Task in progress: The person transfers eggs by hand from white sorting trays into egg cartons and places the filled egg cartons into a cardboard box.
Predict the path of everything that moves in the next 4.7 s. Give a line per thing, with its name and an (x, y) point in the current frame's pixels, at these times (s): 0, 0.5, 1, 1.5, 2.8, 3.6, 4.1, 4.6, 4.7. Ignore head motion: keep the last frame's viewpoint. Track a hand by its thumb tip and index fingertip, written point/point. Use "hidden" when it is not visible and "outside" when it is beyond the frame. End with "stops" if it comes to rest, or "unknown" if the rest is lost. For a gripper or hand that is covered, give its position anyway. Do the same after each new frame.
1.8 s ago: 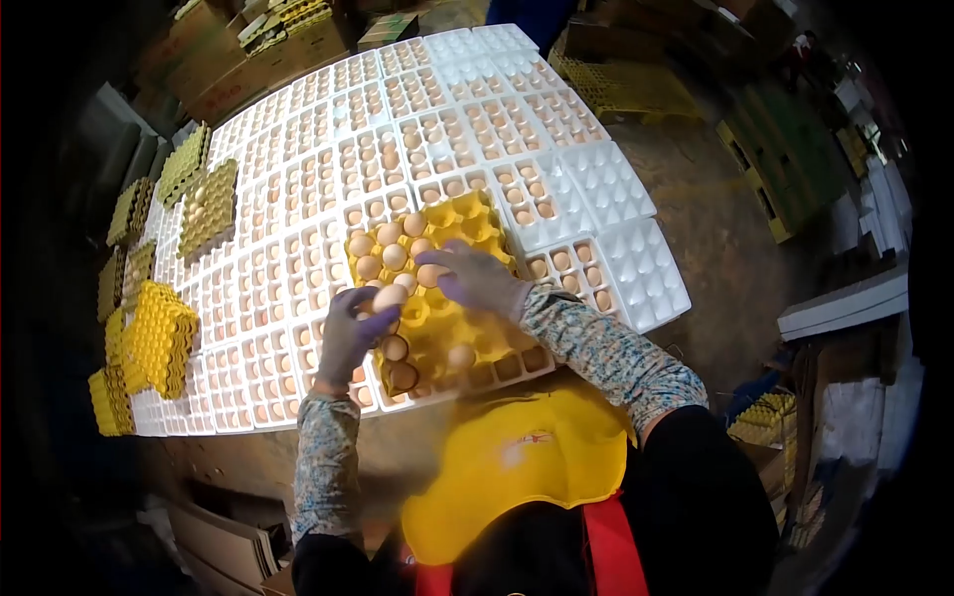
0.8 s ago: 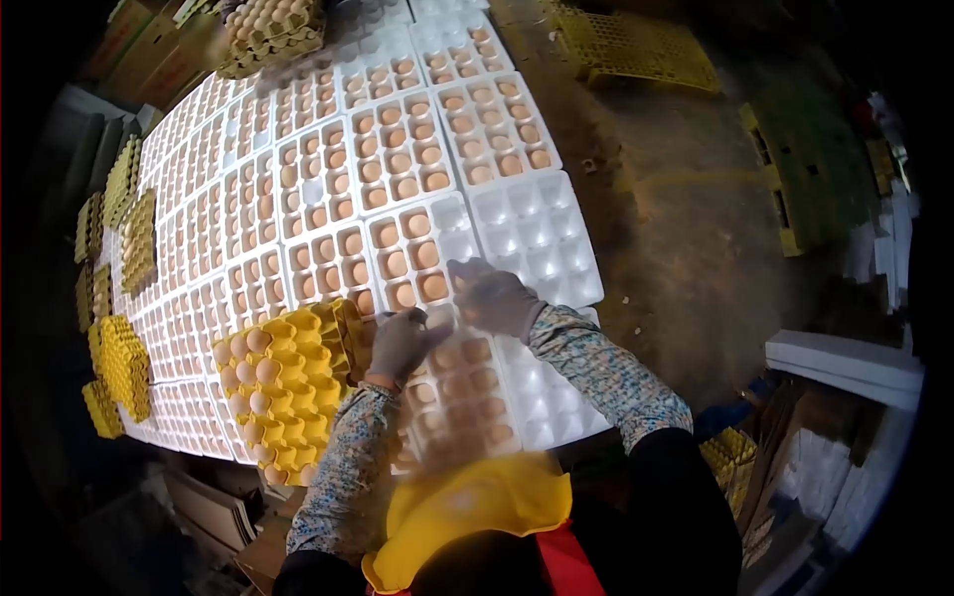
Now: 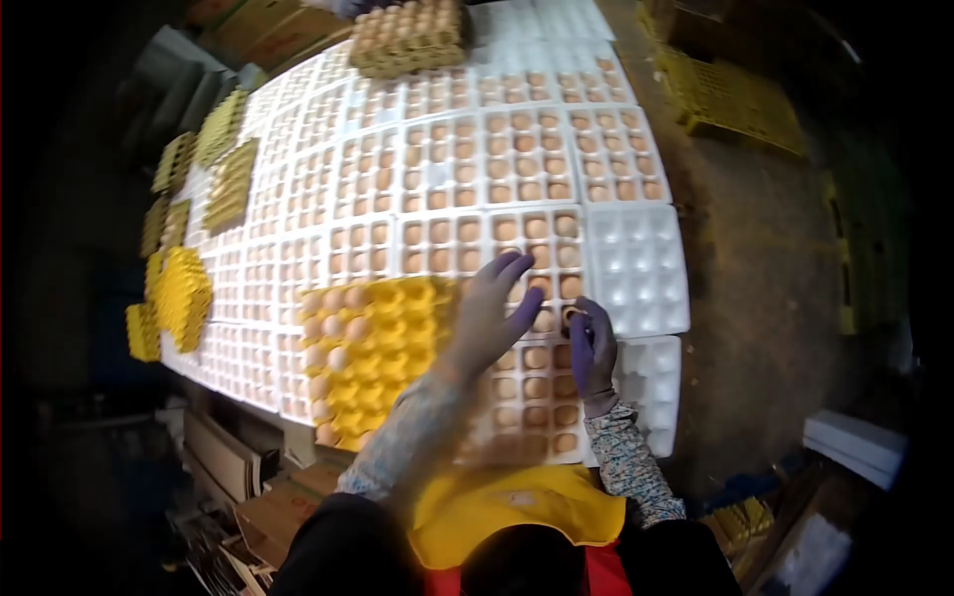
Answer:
handful of brown eggs: (571, 302) (512, 350) hidden hidden hidden hidden hidden hidden hidden
handful of brown eggs: (325, 359) (271, 369) (282, 318) (299, 304) (466, 371) hidden hidden hidden hidden
handful of brown eggs: (344, 299) (347, 301) (332, 282) (376, 300) (626, 248) hidden hidden hidden hidden
handful of brown eggs: (324, 422) (324, 422) (324, 422) (324, 422) (324, 422) (324, 422) (318, 434) (445, 385) (573, 307)
handful of brown eggs: hidden hidden hidden hidden hidden (262, 361) (335, 425) (677, 322) (689, 303)
left hand: (517, 286)/(509, 258) (306, 358)/(303, 342) (302, 296)/(301, 276) (323, 284)/(307, 287) (485, 367)/(477, 337) (298, 406)/(299, 404) (323, 451)/(310, 430) (451, 406)/(441, 368) (586, 322)/(568, 294)
right hand: (565, 321)/(566, 310) (335, 318)/(336, 309) (343, 285)/(337, 268) (380, 331)/(386, 310) (615, 239)/(620, 217) (291, 336)/(297, 310) (366, 412)/(366, 369) (668, 316)/(681, 293) (673, 299)/(682, 276)

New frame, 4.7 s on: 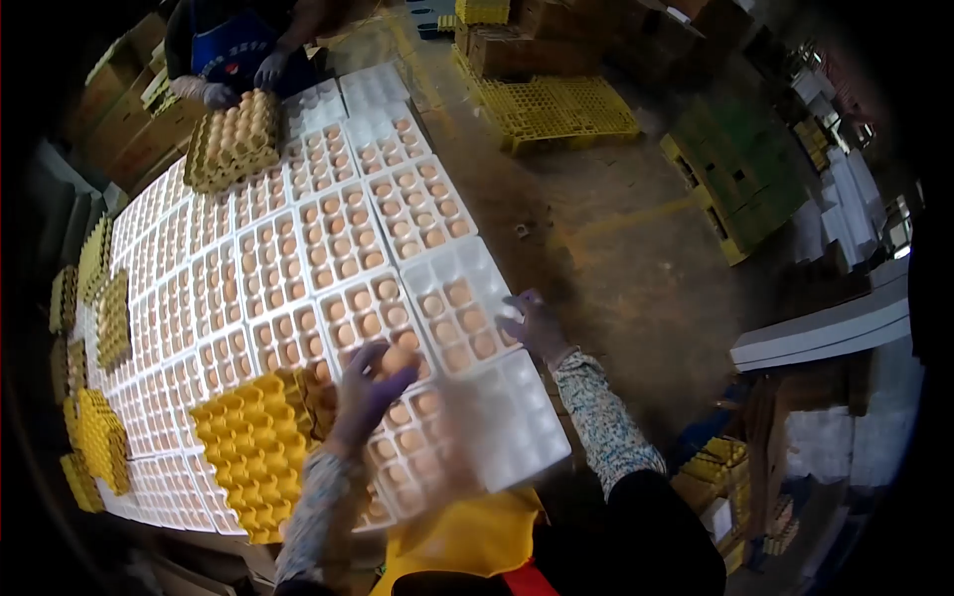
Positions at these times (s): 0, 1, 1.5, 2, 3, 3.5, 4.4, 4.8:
yellow plastic egg tray: (261, 451) (275, 462) (184, 395) (168, 396) stops
single brown egg: hidden (291, 529) (196, 456) (186, 413) stops
handful of brown eggs: (510, 316) (495, 330) hidden hidden hidden hidden hidden hidden
handful of brown eggs: hidden hidden (265, 477) (342, 483) (486, 390) (528, 380) (474, 408) hidden
handful of brown eggs: hidden hidden (265, 536) (278, 534) (301, 479) (478, 395) hidden hidden
handful of brown eggs: hidden hidden hidden hidden hidden (292, 409) (268, 429) (266, 406)
left hand: (404, 369)/(387, 350) (232, 506)/(214, 507) (157, 475)/(156, 464) (310, 517)/(307, 508) (324, 476)/(307, 451) (492, 416)/(465, 387) (277, 436)/(270, 417) (281, 399)/(273, 393)
right hand: (500, 318)/(503, 294) (395, 394)/(391, 376) (253, 486)/(258, 444) (341, 491)/(342, 467) (474, 392)/(482, 386) (533, 397)/(525, 378) (300, 427)/(290, 411) (300, 428)/(288, 414)

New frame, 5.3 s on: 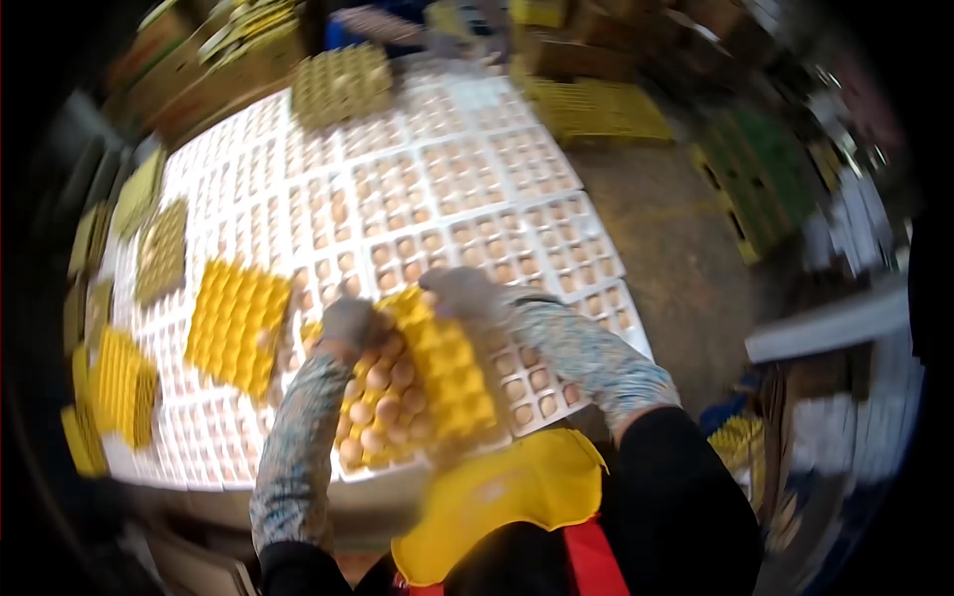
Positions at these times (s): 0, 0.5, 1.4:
handful of brown eggs: (373, 323) (378, 325) (609, 354)
handful of brown eggs: (434, 295) (415, 313) (616, 349)
left hand: (389, 328)/(375, 323) (388, 330)/(389, 311) (610, 395)/(614, 375)
right hand: (430, 318)/(416, 284) (400, 332)/(404, 315) (632, 374)/(625, 361)

